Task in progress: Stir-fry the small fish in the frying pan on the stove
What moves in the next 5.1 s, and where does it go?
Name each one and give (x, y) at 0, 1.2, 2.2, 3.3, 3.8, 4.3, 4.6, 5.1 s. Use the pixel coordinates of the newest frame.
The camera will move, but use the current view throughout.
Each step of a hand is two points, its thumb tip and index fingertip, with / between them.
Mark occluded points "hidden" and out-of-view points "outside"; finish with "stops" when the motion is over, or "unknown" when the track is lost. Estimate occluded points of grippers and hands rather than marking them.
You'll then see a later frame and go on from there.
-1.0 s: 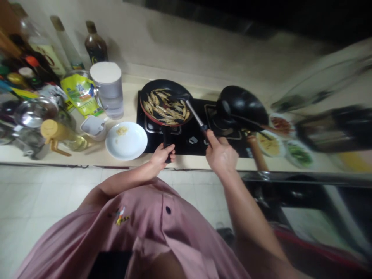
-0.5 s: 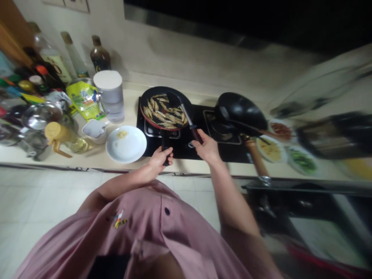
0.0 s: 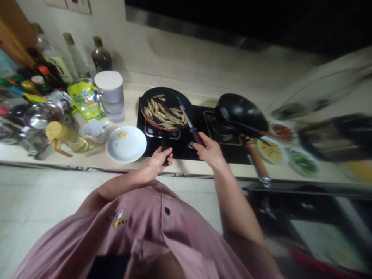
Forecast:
black spatula with metal shaft: (187, 118) (187, 127) (175, 118) (179, 135) (186, 127) (191, 119) (183, 120) (188, 121)
right hand: (193, 144)/(199, 133) (198, 158)/(202, 146) (183, 145)/(188, 134) (198, 165)/(200, 151) unknown

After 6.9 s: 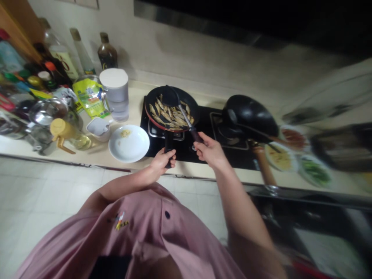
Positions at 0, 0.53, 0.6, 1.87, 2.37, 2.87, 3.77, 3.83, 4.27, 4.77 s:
black spatula with metal shaft: (185, 115) (185, 115) (185, 115) (179, 117) hidden hidden hidden (193, 108) (187, 113) (187, 123)
left hand: (178, 150)/(172, 152) (178, 151)/(172, 152) (178, 150)/(172, 152) (178, 150)/(173, 152) (177, 150)/(172, 152) (178, 150)/(172, 152) (179, 150)/(173, 153) (179, 149)/(173, 152) (174, 148)/(169, 153) (163, 162)/(162, 169)

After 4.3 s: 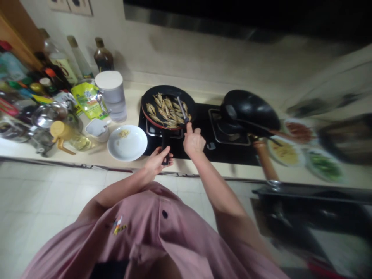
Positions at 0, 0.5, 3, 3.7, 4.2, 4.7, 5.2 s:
black spatula with metal shaft: (183, 111) (183, 121) (183, 121) (183, 116) (182, 113) (178, 116) (178, 118)
left hand: (171, 146)/(166, 151) (161, 161)/(160, 167) (148, 200)/(148, 206) (160, 157)/(159, 159) (172, 149)/(167, 149) stops

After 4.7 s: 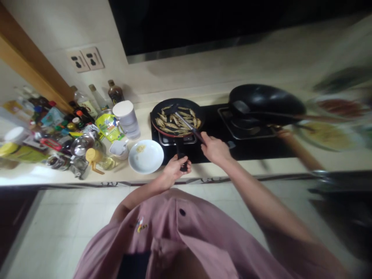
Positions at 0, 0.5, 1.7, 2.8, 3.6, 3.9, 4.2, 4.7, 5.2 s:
black spatula with metal shaft: (188, 126) (188, 127) (202, 124) (203, 132) (207, 135) (205, 132) (202, 132) (194, 131) (188, 134)
right hand: (204, 145)/(203, 134) (207, 147)/(205, 137) (219, 148)/(218, 136) (222, 154)/(218, 152) (227, 162)/(231, 162) (221, 161)/(225, 159) (217, 157)/(221, 157) (211, 158)/(215, 157) (207, 161)/(203, 154)

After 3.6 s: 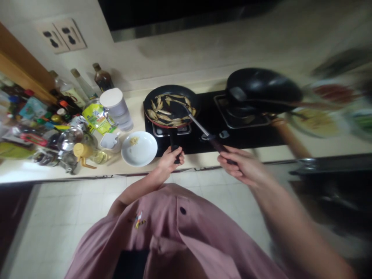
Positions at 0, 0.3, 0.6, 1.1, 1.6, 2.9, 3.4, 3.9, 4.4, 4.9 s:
black spatula with metal shaft: (199, 126) (198, 123) (195, 122) (187, 121) (180, 125) (192, 128) (181, 122) (179, 122) (187, 117) (191, 124)
right hand: (218, 153)/(223, 152) (213, 152)/(217, 150) (209, 148)/(213, 148) (204, 150)/(207, 148) (199, 152)/(196, 145) (210, 146)/(204, 147) (199, 153)/(197, 148) (194, 151)/(192, 143) (198, 144)/(198, 140) (205, 147)/(207, 146)

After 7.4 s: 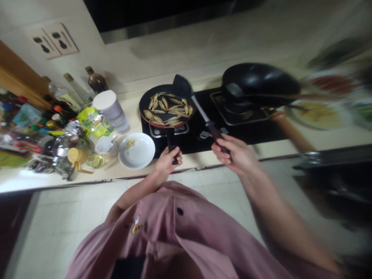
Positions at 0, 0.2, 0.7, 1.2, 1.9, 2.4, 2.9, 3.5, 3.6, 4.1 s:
black spatula with metal shaft: (201, 110) (206, 110) (203, 128) (202, 127) (204, 119) (209, 122) (210, 122) (207, 123) (205, 124) (203, 118)
right hand: (215, 141)/(217, 140) (219, 145)/(222, 143) (225, 163)/(226, 160) (222, 159)/(221, 152) (222, 149)/(226, 147) (234, 150)/(232, 147) (242, 136)/(230, 139) (243, 144)/(234, 143) (240, 146)/(234, 144) (233, 142)/(231, 141)

